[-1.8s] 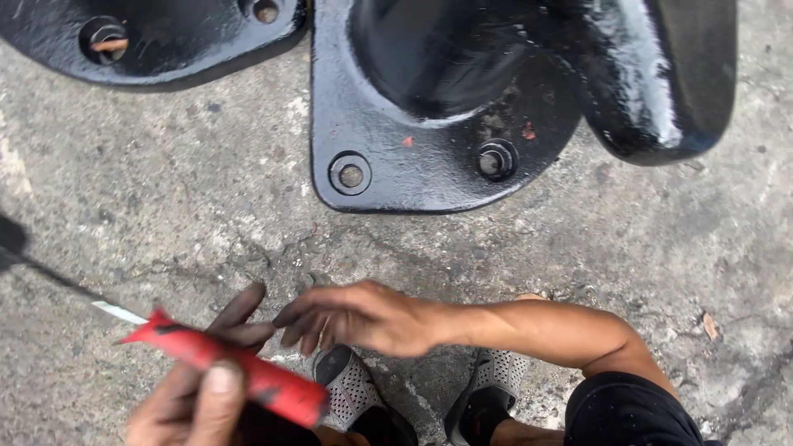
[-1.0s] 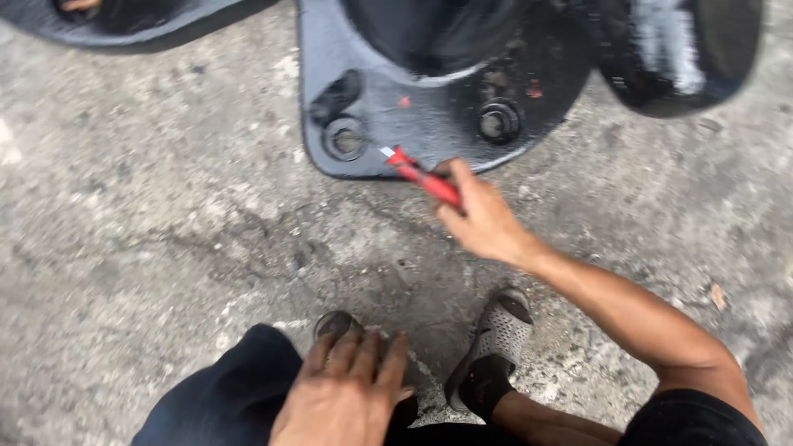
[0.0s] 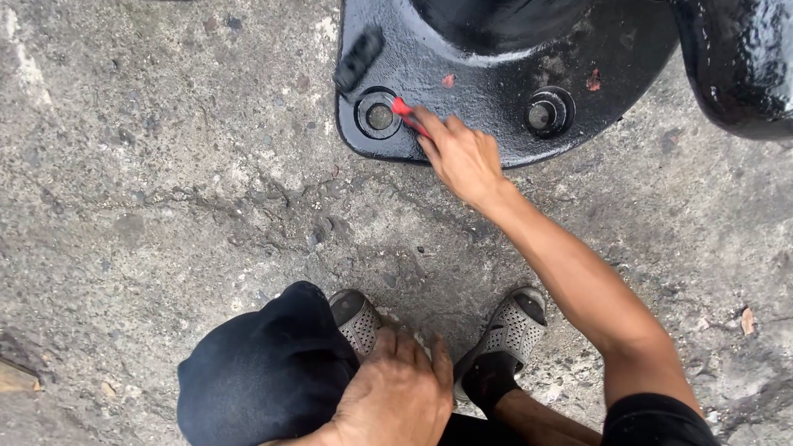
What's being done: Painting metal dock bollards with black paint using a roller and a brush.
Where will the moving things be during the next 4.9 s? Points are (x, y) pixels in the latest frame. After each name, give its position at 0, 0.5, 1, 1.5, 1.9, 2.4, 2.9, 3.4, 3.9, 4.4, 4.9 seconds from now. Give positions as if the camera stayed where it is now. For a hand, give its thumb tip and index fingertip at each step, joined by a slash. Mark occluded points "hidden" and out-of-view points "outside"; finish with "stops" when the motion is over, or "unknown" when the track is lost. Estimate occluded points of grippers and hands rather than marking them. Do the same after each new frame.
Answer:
small paint roller with red handle: (401, 108) (469, 138) (485, 150) (501, 157) (470, 110) (475, 119) (632, 120) (609, 110) (642, 117) (700, 201) (726, 263)
left hand: (436, 392)/(429, 340) (439, 401)/(435, 353) (449, 407)/(433, 355) (441, 383)/(438, 349) (445, 390)/(440, 356) (437, 397)/(437, 373) (369, 400)/(363, 388) (394, 389)/(386, 378) (388, 396)/(380, 388) (417, 401)/(404, 367) (406, 348)/(413, 307)
right hand: (425, 145)/(421, 112) (490, 177)/(490, 145) (504, 182)/(503, 147) (533, 186)/(525, 155) (499, 143)/(492, 113) (505, 156)/(504, 122) (636, 153)/(647, 125) (626, 150)/(632, 125) (648, 156)/(662, 129) (719, 244)/(732, 215) (737, 323)/(779, 298)

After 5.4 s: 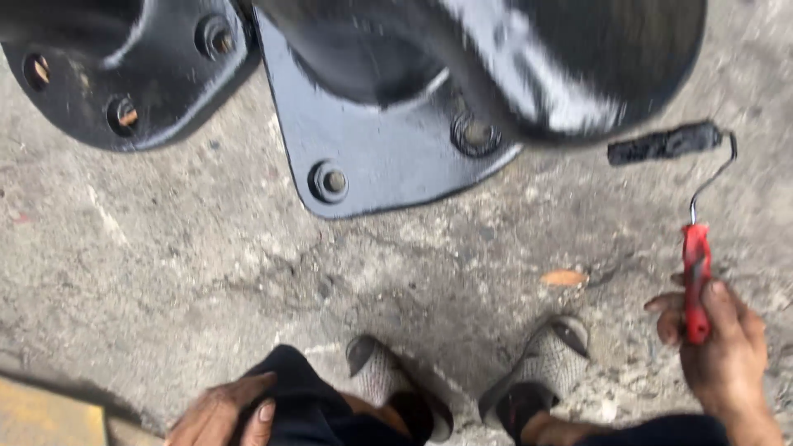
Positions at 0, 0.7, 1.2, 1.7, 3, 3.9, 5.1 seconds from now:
small paint roller with red handle: (695, 235) outside hidden hidden hidden hidden hidden
left hand: (266, 391)/(263, 372) (337, 437)/(341, 422) (712, 207)/(657, 193) outside outside outside outside
right hand: (715, 283)/(678, 283) outside unknown

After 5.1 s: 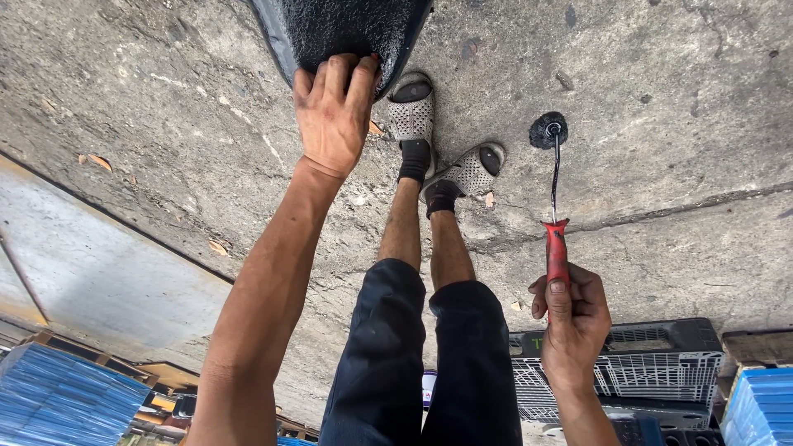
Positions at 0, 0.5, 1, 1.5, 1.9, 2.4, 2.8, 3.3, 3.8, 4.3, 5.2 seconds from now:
small paint roller with red handle: (555, 229) (553, 224) (556, 225) (462, 188) (459, 187) (435, 186) (409, 174) (410, 143) (407, 156) (418, 190) (590, 174)
left hand: (373, 75)/(368, 56) (370, 70)/(367, 51) (350, 58)/(342, 51) (264, 235)/(250, 229) (317, 90)/(295, 79) (284, 35)/(270, 33) (224, 231)/(210, 210) (263, 240)/(277, 244) (270, 231)/(280, 228) (286, 219)/(294, 215) (393, 242)/(395, 236)
right hand: (557, 282)/(555, 269) (555, 279)/(552, 266) (556, 277)/(555, 263) (474, 239)/(493, 218) (465, 235)/(486, 217) (434, 238)/(454, 222) (414, 216)/(434, 201) (414, 197)/(436, 185) (406, 211)/(425, 201) (423, 235)/(441, 219) (606, 237)/(620, 216)

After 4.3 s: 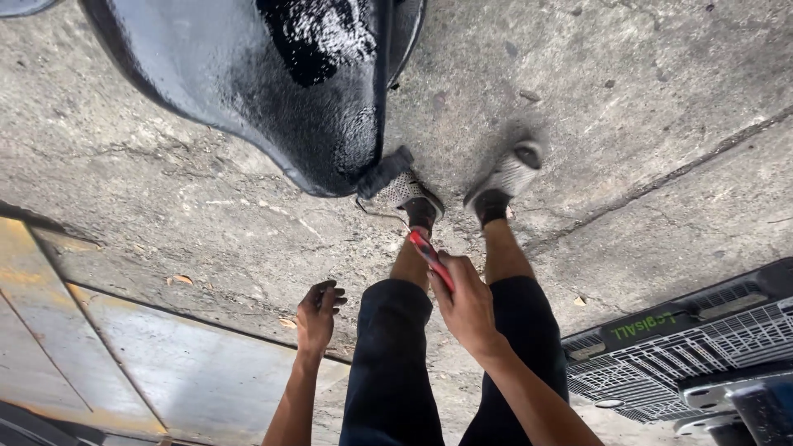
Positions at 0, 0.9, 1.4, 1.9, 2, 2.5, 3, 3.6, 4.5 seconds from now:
small paint roller with red handle: (416, 239) (543, 187) (596, 165) (614, 143) (635, 133) outside outside outside outside
left hand: (330, 288)/(336, 283) (411, 284)/(414, 278) (440, 274)/(443, 271) (454, 256)/(450, 255) (460, 247)/(454, 246) (581, 29)/(574, 33) outside outside outside
right hand: (431, 272)/(442, 256) (573, 232)/(581, 211) (628, 205)/(640, 184) (645, 187)/(654, 165) (668, 175)/(678, 153) outside outside outside outside

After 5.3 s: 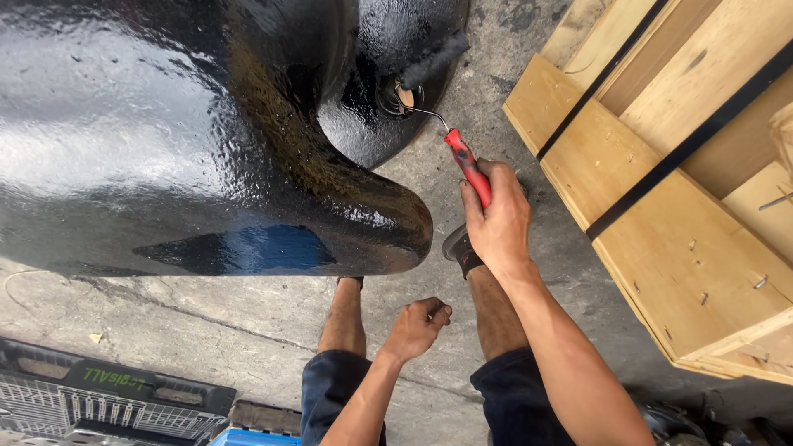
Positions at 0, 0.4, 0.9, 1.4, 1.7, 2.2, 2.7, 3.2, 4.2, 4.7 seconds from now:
small paint roller with red handle: (454, 138) (402, 122) (394, 107) (405, 155) (430, 105) (478, 186) (506, 215) (484, 147) (486, 274) (501, 351)
left hand: (449, 310)/(447, 317) (454, 310)/(452, 317) (453, 312)/(450, 318) (453, 304)/(450, 312) (452, 304)/(450, 309) (454, 307)/(449, 312) (461, 312)/(455, 318) (454, 308)/(453, 316) (312, 402)/(321, 404) outside
right hand: (465, 184)/(478, 169) (441, 165)/(441, 141) (439, 143)/(423, 123) (446, 195)/(439, 169) (454, 151)/(459, 120) (489, 229)/(506, 205) (522, 252)/(522, 239) (502, 198)/(499, 181) (534, 342)/(538, 291) (549, 414)/(541, 380)

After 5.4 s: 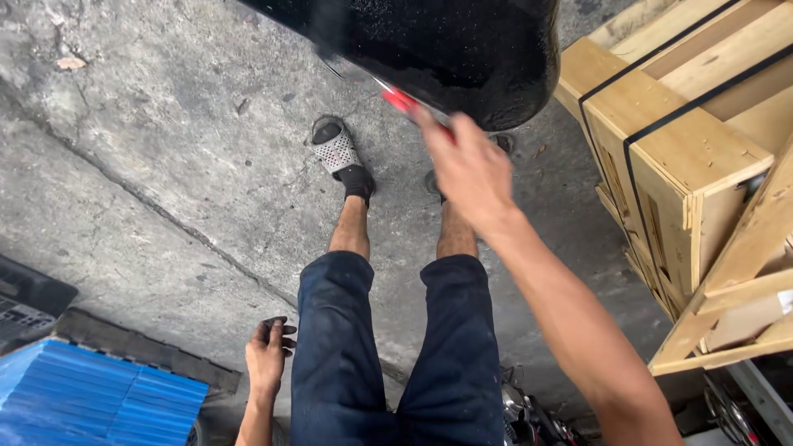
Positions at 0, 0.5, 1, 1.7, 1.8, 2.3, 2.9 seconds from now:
small paint roller with red handle: (396, 98) (431, 132) (481, 146) outside outside (457, 150) (292, 75)
left hand: (279, 323)/(287, 322) (251, 311)/(261, 310) (228, 313)/(239, 309) (228, 325)/(238, 320) (225, 328)/(236, 322) (236, 326)/(248, 322) (199, 351)/(213, 344)
right hand: (445, 146)/(434, 113) (455, 176)/(452, 148) (502, 191)/(500, 159) (312, 34)/outside (271, 15)/outside (472, 199)/(478, 164) (339, 130)/(317, 79)

